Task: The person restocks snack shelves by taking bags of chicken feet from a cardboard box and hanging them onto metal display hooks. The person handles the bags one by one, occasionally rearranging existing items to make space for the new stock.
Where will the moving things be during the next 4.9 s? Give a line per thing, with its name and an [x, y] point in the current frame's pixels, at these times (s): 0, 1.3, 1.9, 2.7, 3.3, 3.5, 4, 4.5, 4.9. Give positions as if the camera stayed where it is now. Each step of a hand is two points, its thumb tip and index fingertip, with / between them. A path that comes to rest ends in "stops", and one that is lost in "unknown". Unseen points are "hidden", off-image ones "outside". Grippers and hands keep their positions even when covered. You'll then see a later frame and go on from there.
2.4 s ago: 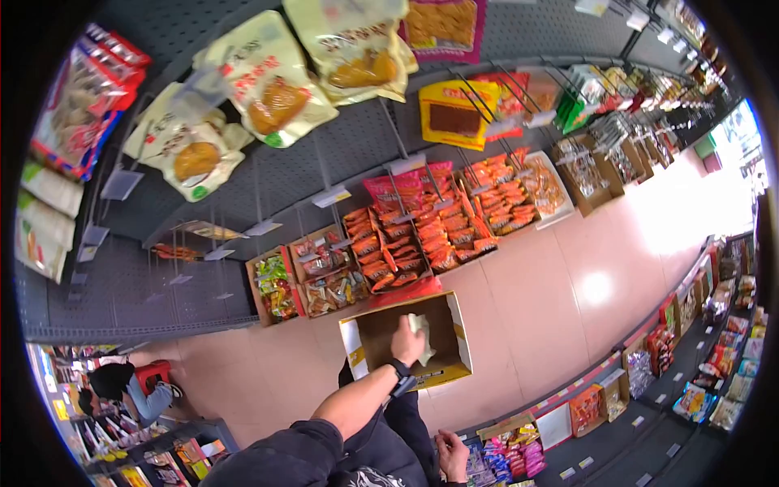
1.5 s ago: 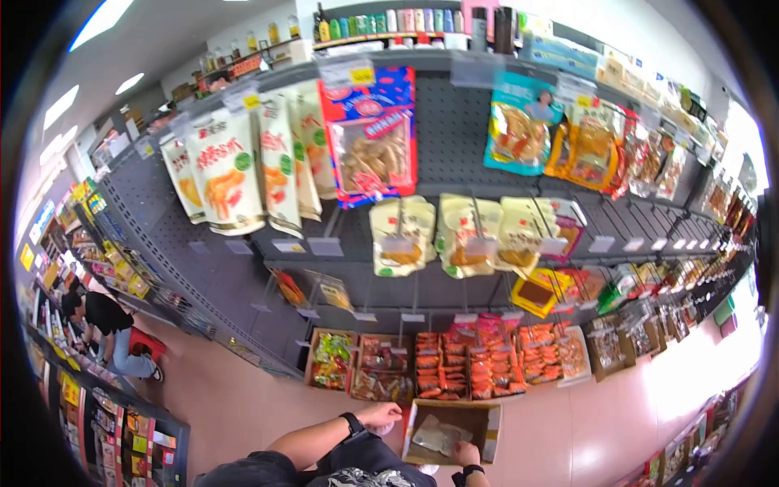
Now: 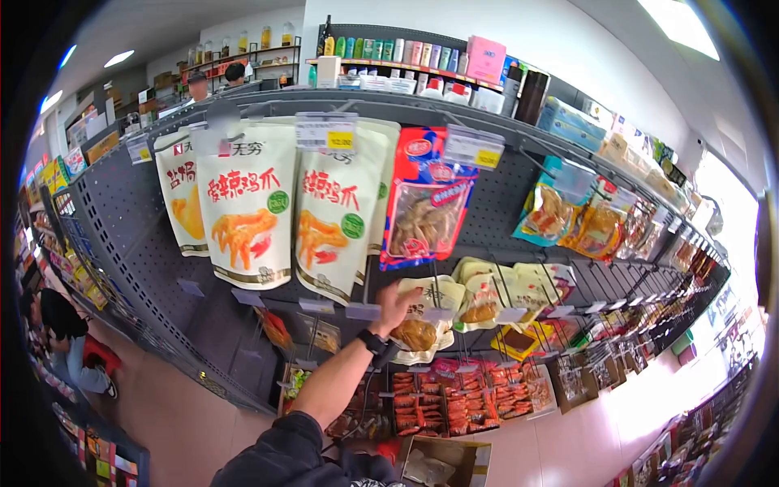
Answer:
bunch of cream chicken snack pouches: [422, 319] [427, 343] [445, 435] [442, 465] [431, 467] stops
bunch of cream pouches with red lettering: [482, 296] [482, 296] [482, 296] [482, 296] [482, 296] [482, 296] [480, 297] [490, 306] [485, 323]
left hand: [420, 290]/[417, 282] [426, 313]/[427, 306] [458, 423]/[457, 420] [429, 459]/[421, 465] [467, 467]/[464, 468] [481, 372]/[478, 363] [476, 277]/[460, 262] [486, 281]/[480, 274] [485, 287]/[475, 282]
right hand: outside/[435, 484] [451, 486]/[452, 480] [457, 483]/[472, 466] outside/[446, 484] outside outside outside outside outside

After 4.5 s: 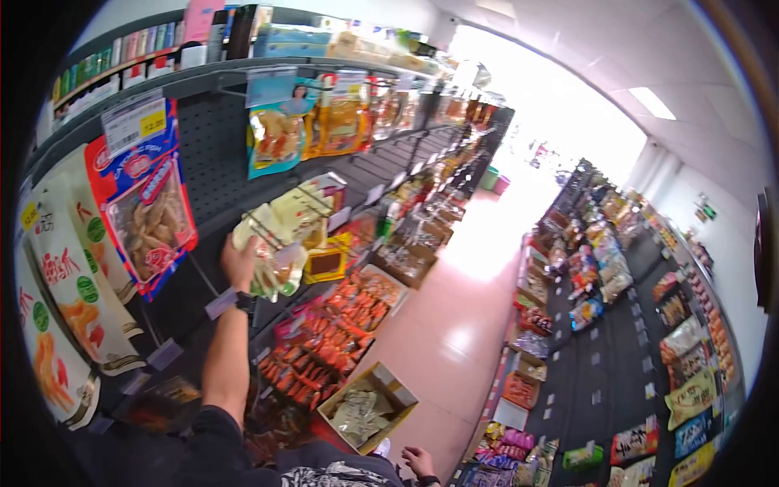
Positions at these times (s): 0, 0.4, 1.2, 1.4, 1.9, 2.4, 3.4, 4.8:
bunch of cream pouches with red lettering: [273, 256] [279, 274] [297, 290] [297, 293] [305, 287] [292, 283] [380, 386] [369, 408]
left hand: [252, 237]/[243, 234] [253, 244]/[243, 245] [269, 264]/[261, 261] [268, 263]/[265, 258] [265, 264]/[263, 262] [269, 266]/[264, 273] [357, 369]/[352, 372] [385, 463]/[381, 460]
right hand: [404, 451]/[404, 449] [387, 439]/[386, 434] [392, 453]/[392, 449] [395, 454]/[394, 451] [407, 451]/[406, 448] [420, 422]/[416, 419] [436, 413]/[431, 411] [476, 438]/[474, 441]

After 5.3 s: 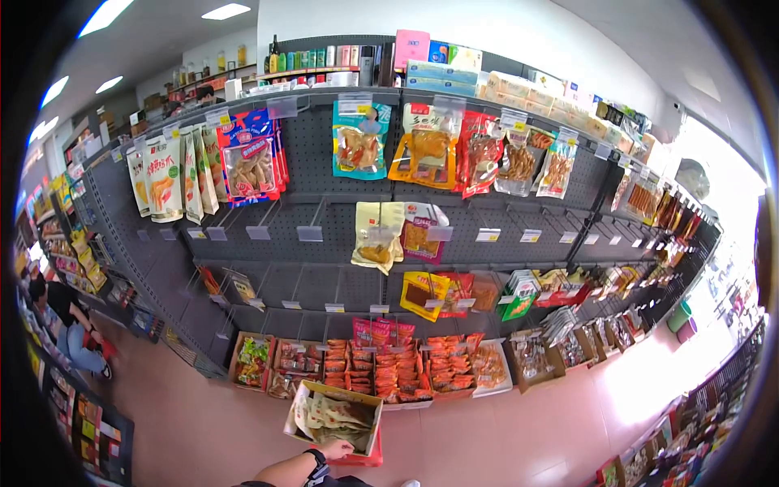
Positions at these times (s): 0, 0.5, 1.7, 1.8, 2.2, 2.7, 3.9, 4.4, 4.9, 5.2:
bunch of cream pouches with brown lettering: [377, 236] [377, 236] [377, 246] [376, 253] [381, 263] [378, 258] hidden [341, 409] stops

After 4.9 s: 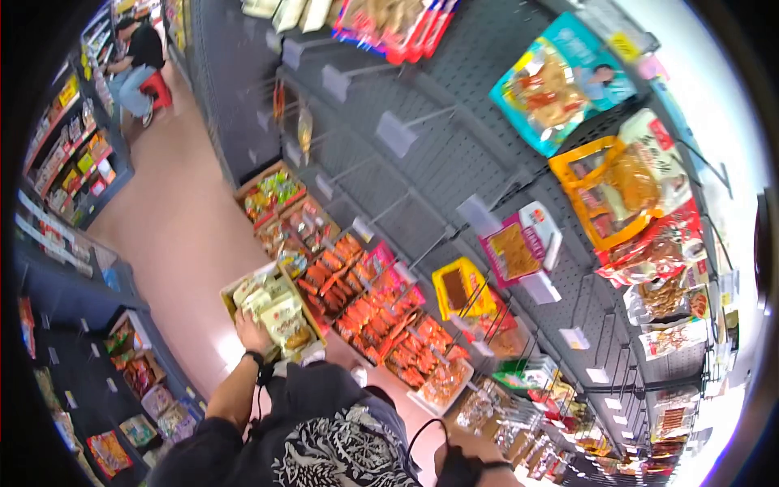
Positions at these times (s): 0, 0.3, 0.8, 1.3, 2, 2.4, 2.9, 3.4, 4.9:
purple and white dried tofu pouch: [521, 245] [521, 245] [504, 287] [498, 316] [484, 315] [423, 320] [468, 329] [507, 302] [514, 266]
left hand: [259, 322]/[247, 310] [293, 347]/[291, 342] [335, 370]/[334, 365] [356, 364]/[354, 360] [343, 339]/[343, 334] [350, 334]/[356, 322] [479, 306]/[477, 299] [522, 273]/[525, 269] [350, 345]/[352, 337]
right hand: outside [503, 294]/[526, 286] [524, 300]/[523, 293] [521, 332]/[524, 321] [511, 336]/[512, 325] [440, 353]/[447, 351] [494, 329]/[492, 323] [535, 302]/[534, 295] [446, 383]/[444, 373]

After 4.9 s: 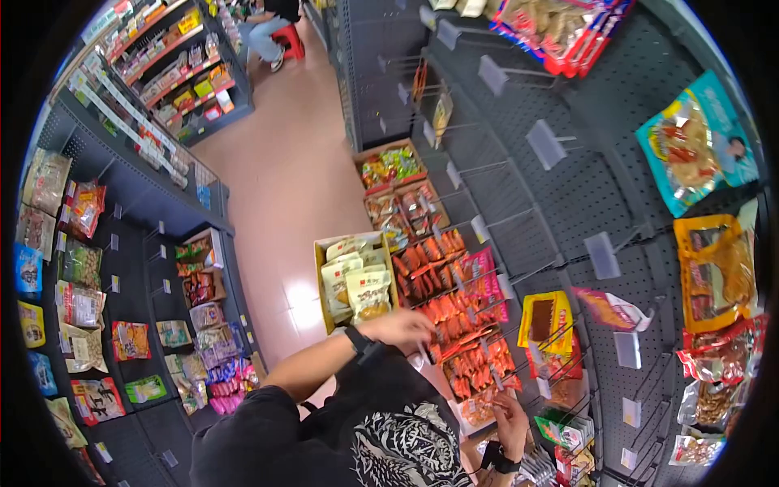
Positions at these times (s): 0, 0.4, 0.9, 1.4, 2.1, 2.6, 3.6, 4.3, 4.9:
cream chicken snack pouch: [369, 293] [368, 292] [380, 318] [526, 301] [571, 273] [613, 241] [599, 233] stops
cream chicken snack pouch: hidden hidden hidden hidden hidden hidden [369, 294] [544, 279] [557, 269]
left hand: [426, 338]/[431, 330] [360, 286]/[361, 270] [373, 309]/[369, 306] [541, 261]/[541, 249] [588, 237]/[587, 227] [625, 222]/[623, 207] [362, 313]/[363, 308] [576, 263]/[576, 250] [582, 247]/[584, 238]
right hand: [496, 408]/[500, 398] [413, 372]/[416, 356] [407, 369]/[423, 347] [517, 319]/[522, 310] [563, 300]/[567, 299] [509, 348]/[516, 338] [428, 366]/[435, 352] [563, 304]/[572, 294] [573, 299]/[579, 295]

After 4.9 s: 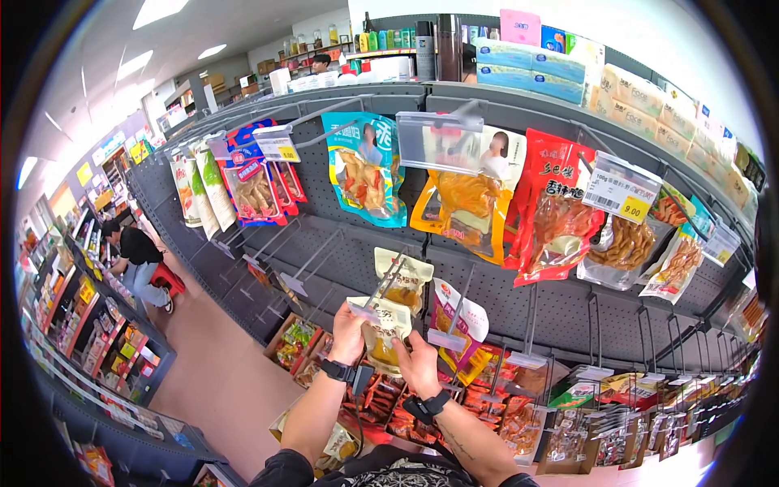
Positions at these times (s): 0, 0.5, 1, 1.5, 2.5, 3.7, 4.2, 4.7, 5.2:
cream chicken snack pouch: [383, 332] [406, 277] [403, 279] [403, 279] [403, 279] [403, 279] hidden hidden hidden
cream chicken snack pouch: hidden hidden [328, 440] [344, 447] [379, 372] [384, 341] [408, 286] stops
left hand: [370, 311]/[367, 304] [396, 265]/[391, 258] [308, 435]/[306, 431] [332, 446]/[327, 445] [362, 343]/[363, 339] [367, 305]/[368, 300] [391, 271]/[388, 260] [300, 438]/[298, 432] [300, 443]/[299, 441]
right hand: [396, 343]/[403, 335] [405, 407]/[403, 395] [418, 440]/[417, 433] [372, 460]/[373, 450] [386, 393]/[395, 380] [391, 364]/[403, 349] [404, 398]/[409, 380] [388, 450]/[386, 439] [350, 482]/[350, 470]

